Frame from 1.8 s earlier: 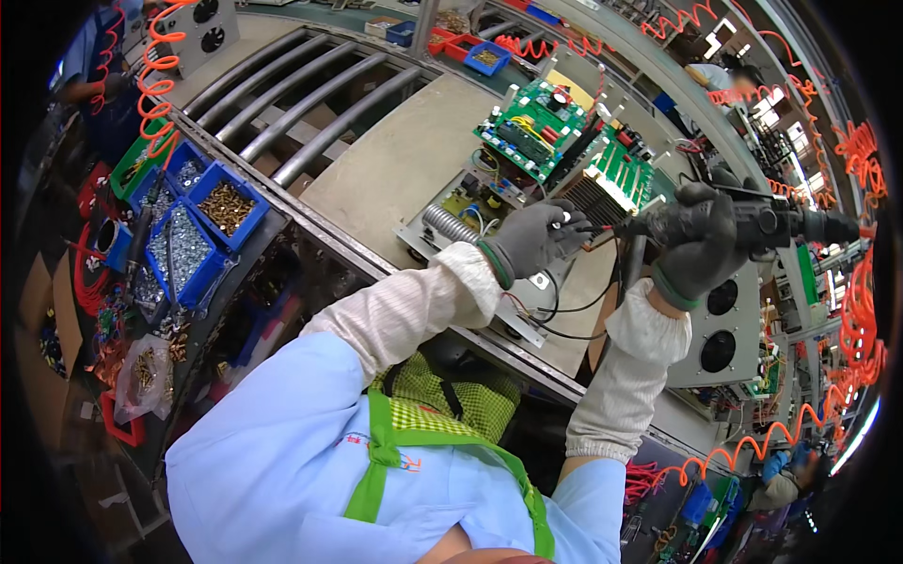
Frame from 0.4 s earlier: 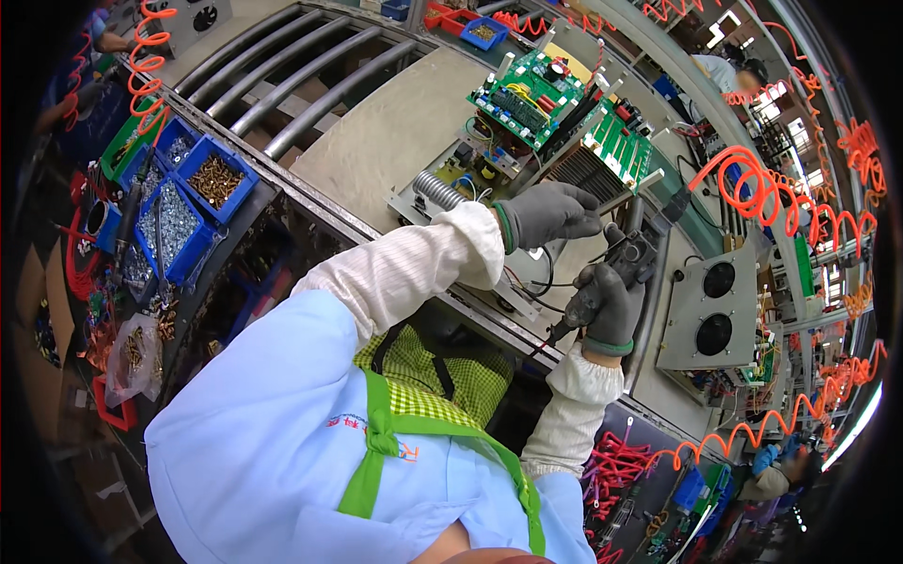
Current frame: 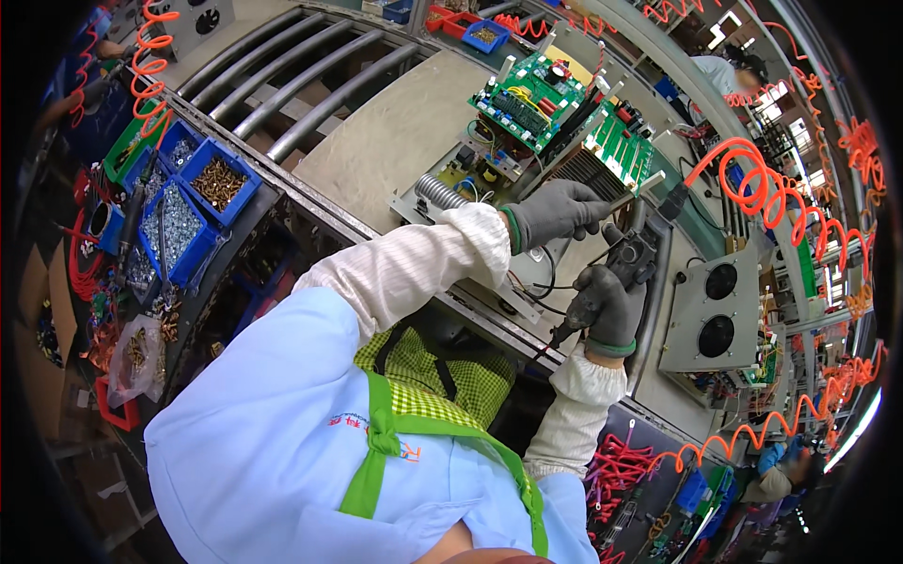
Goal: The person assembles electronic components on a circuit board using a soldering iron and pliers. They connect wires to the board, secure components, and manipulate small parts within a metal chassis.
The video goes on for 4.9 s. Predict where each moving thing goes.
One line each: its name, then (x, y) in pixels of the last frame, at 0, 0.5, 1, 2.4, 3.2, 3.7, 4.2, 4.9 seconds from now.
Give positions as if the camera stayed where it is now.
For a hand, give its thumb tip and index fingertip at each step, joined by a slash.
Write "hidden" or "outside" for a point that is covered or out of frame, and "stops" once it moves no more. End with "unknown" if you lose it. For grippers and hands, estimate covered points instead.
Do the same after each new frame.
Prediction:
black pneumatic screwdriver: (621, 265) (620, 263) (624, 264) (719, 114) (712, 112) (693, 82) (699, 93) (694, 91)
left hand: (605, 208)/(603, 219) (609, 230)/(609, 226) (588, 198)/(592, 210) (586, 157)/(592, 159) (581, 139)/(595, 147) (581, 139)/(592, 145) (585, 137)/(596, 143) (587, 144)/(597, 145)
right hand: (604, 270)/(615, 235) (600, 273)/(611, 253) (597, 270)/(625, 236) (705, 88)/(718, 79) (708, 89)/(706, 71) (683, 56)/(687, 58) (695, 66)/(699, 65) (689, 66)/(688, 65)

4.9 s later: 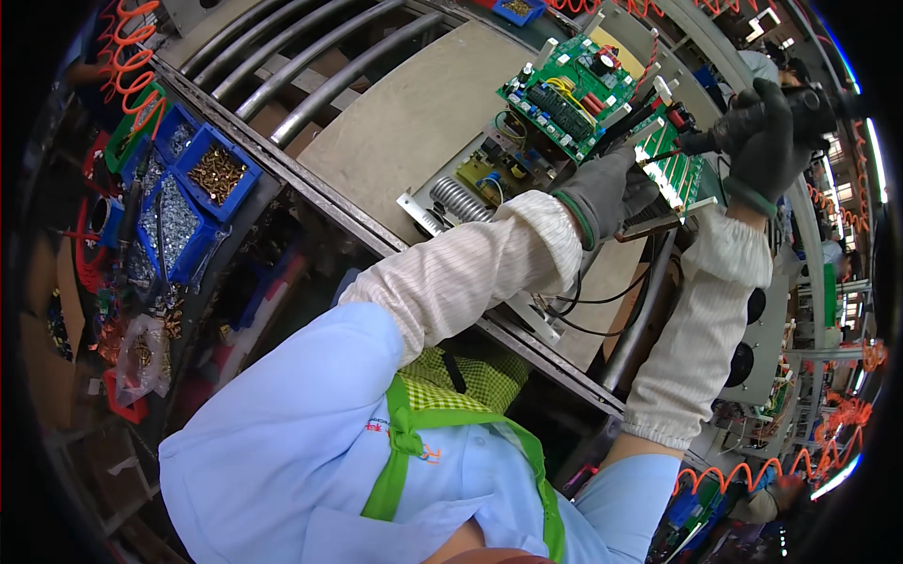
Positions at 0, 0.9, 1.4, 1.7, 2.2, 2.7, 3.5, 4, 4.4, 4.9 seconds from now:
black pneumatic screwdriver: (769, 120) (772, 113) (771, 104) (766, 90) (758, 97) stops
left hand: (633, 152)/(645, 152) (625, 157)/(640, 155) (618, 160)/(625, 165) (615, 160)/(623, 163) (616, 158)/(626, 162) (620, 160)/(627, 164) (622, 162)/(631, 164) stops
right hand: (768, 90)/(765, 86) (767, 80)/(775, 75) (820, 103)/(772, 60) (813, 88)/(773, 57) (745, 63)/(759, 70) (757, 70)/(752, 75) (818, 84)/(787, 69) (818, 94)/(768, 66) (751, 68)/(750, 71) (753, 69)/(753, 74)

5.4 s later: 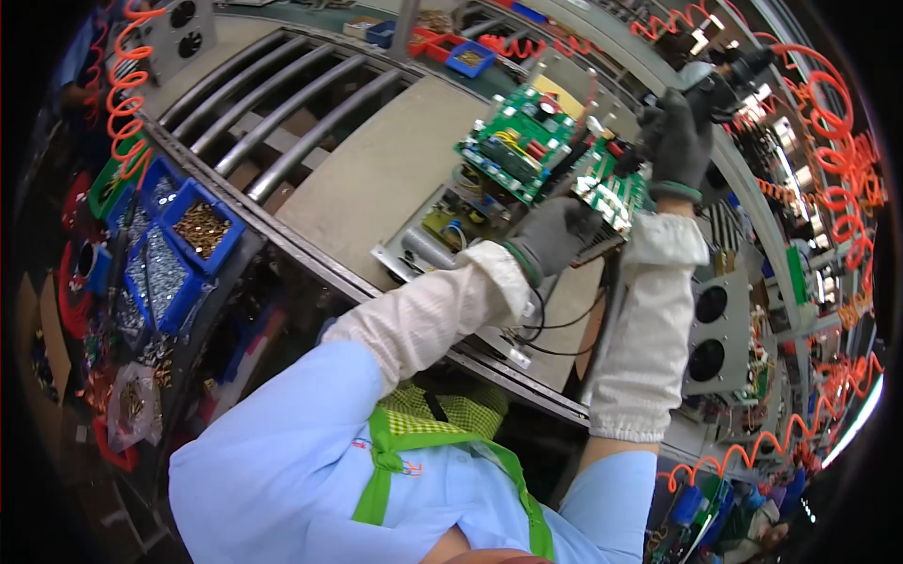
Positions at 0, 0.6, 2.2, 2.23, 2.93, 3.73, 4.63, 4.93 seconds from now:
black pneumatic screwdriver: (691, 109) (684, 109) (573, 434) (572, 432) (568, 434) stops
left hand: (575, 202)/(585, 200) (560, 206)/(565, 205) outside outside outside (339, 354)/(340, 305) (140, 385)/(134, 380) (131, 380)/(131, 369)
right hand: (667, 87)/(661, 93) (642, 86)/(649, 84) (563, 424)/(579, 419) (560, 423)/(577, 418) (541, 435)/(545, 430) (486, 398)/(484, 388) (450, 376)/(446, 369) (449, 368)/(446, 361)

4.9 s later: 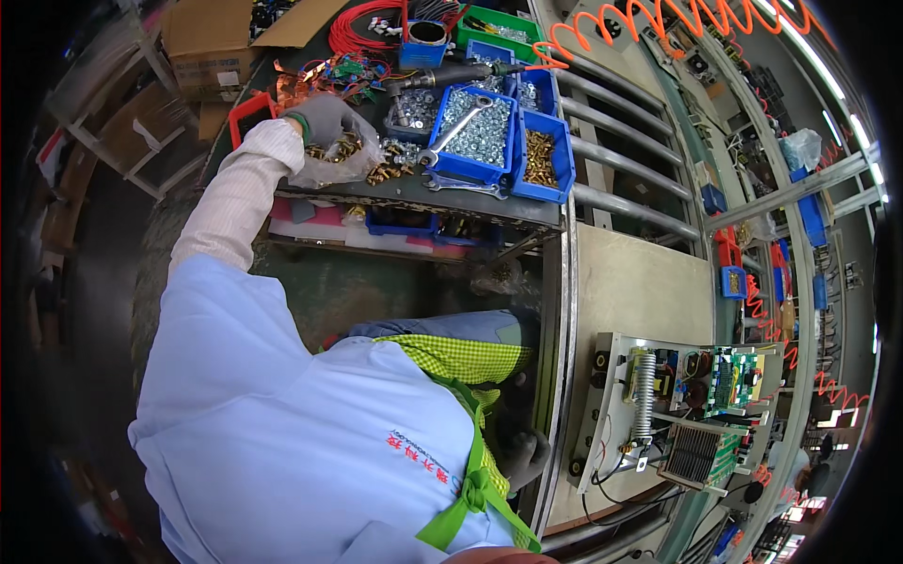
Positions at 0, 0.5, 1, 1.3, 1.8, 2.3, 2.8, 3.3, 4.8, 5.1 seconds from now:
left hand: (335, 132)/(344, 128) (371, 157)/(379, 155) (364, 135)/(359, 139) (393, 166)/(410, 158) (444, 130)/(449, 119) (416, 124)/(422, 122) (422, 112)/(426, 105) (428, 109)/(428, 101) (540, 501)/(520, 516) (501, 539)/(500, 545)
right hand: (532, 439)/(532, 433) (506, 427)/(512, 420) (495, 388)/(502, 382) (499, 385)/(487, 369) (502, 331)/(486, 326) (498, 197)/(512, 181) (492, 156)/(492, 152) (485, 142)/(496, 146) (515, 499)/(528, 504) outside

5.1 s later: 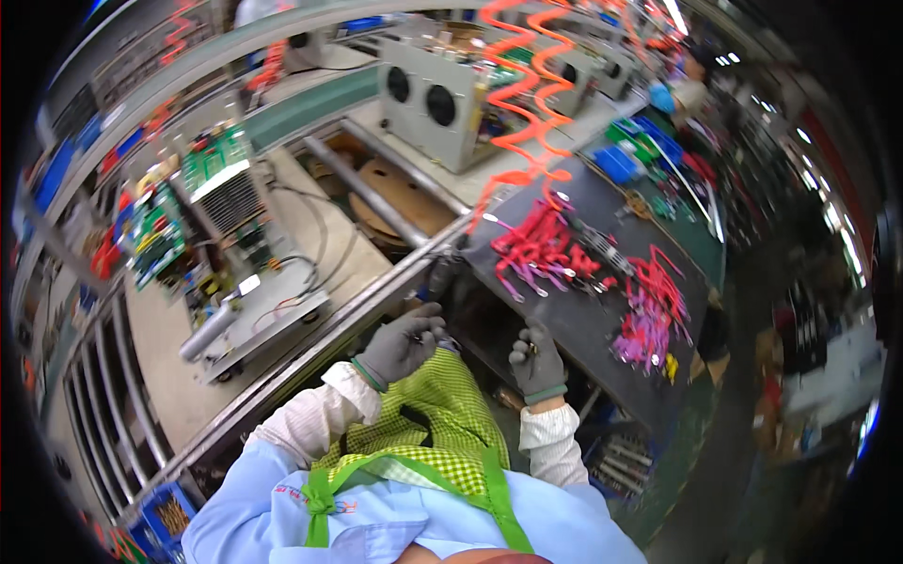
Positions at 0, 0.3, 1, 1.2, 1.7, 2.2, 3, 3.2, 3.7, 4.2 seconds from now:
short red and black cable with ring lugs: hidden (610, 284) (603, 290) (617, 291) (558, 318) (460, 323) (256, 327) (190, 315) (190, 298) (228, 274)
left hand: (426, 317)/(435, 307) (509, 299)/(515, 302) (589, 291)/(590, 280) (588, 285)/(588, 274) (562, 300)/(558, 317) (449, 312)/(456, 324) (221, 302)/(250, 309) (165, 298)/(187, 295) (186, 299)/(197, 294) (213, 280)/(229, 277)
right hand: (535, 334)/(529, 323) (581, 317)/(580, 304) (592, 303)/(599, 306) (605, 307)/(608, 310) (554, 337)/(558, 328) (518, 334)/(508, 325) (417, 352)/(402, 348) (415, 355)/(401, 353) (272, 225)/(272, 242) (234, 235)/(237, 250)

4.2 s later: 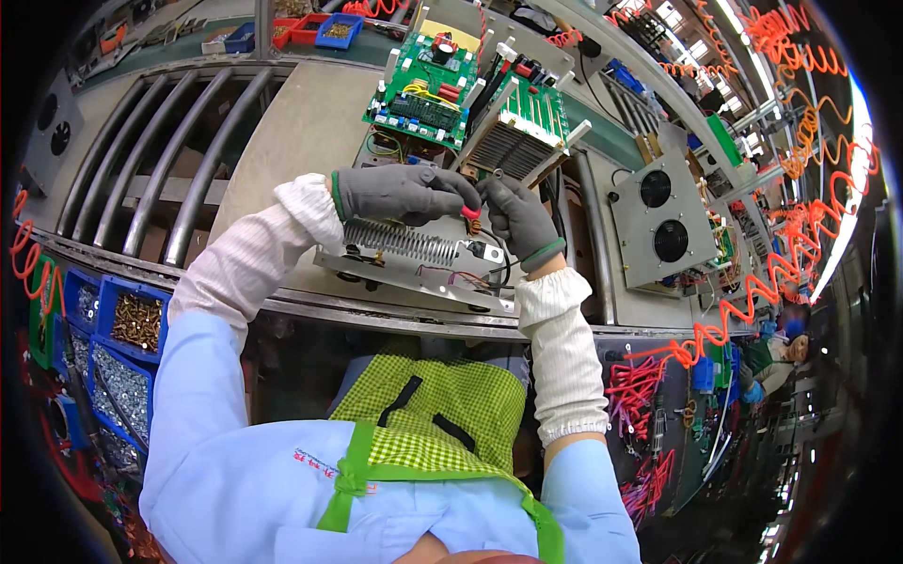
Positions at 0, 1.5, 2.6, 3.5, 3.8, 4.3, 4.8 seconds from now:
short red and black cable with ring lugs: (468, 213) (443, 232) hidden hidden hidden hidden hidden
left hand: (460, 208)/(467, 216) (443, 216)/(441, 238) (433, 214)/(436, 222) (415, 206)/(423, 196) (419, 207)/(431, 197) (423, 192)/(425, 190) (418, 190)/(426, 195)
right hand: (494, 183)/(478, 192) (436, 174)/(437, 169) (440, 196)/(432, 172) (441, 191)/(426, 169) stops

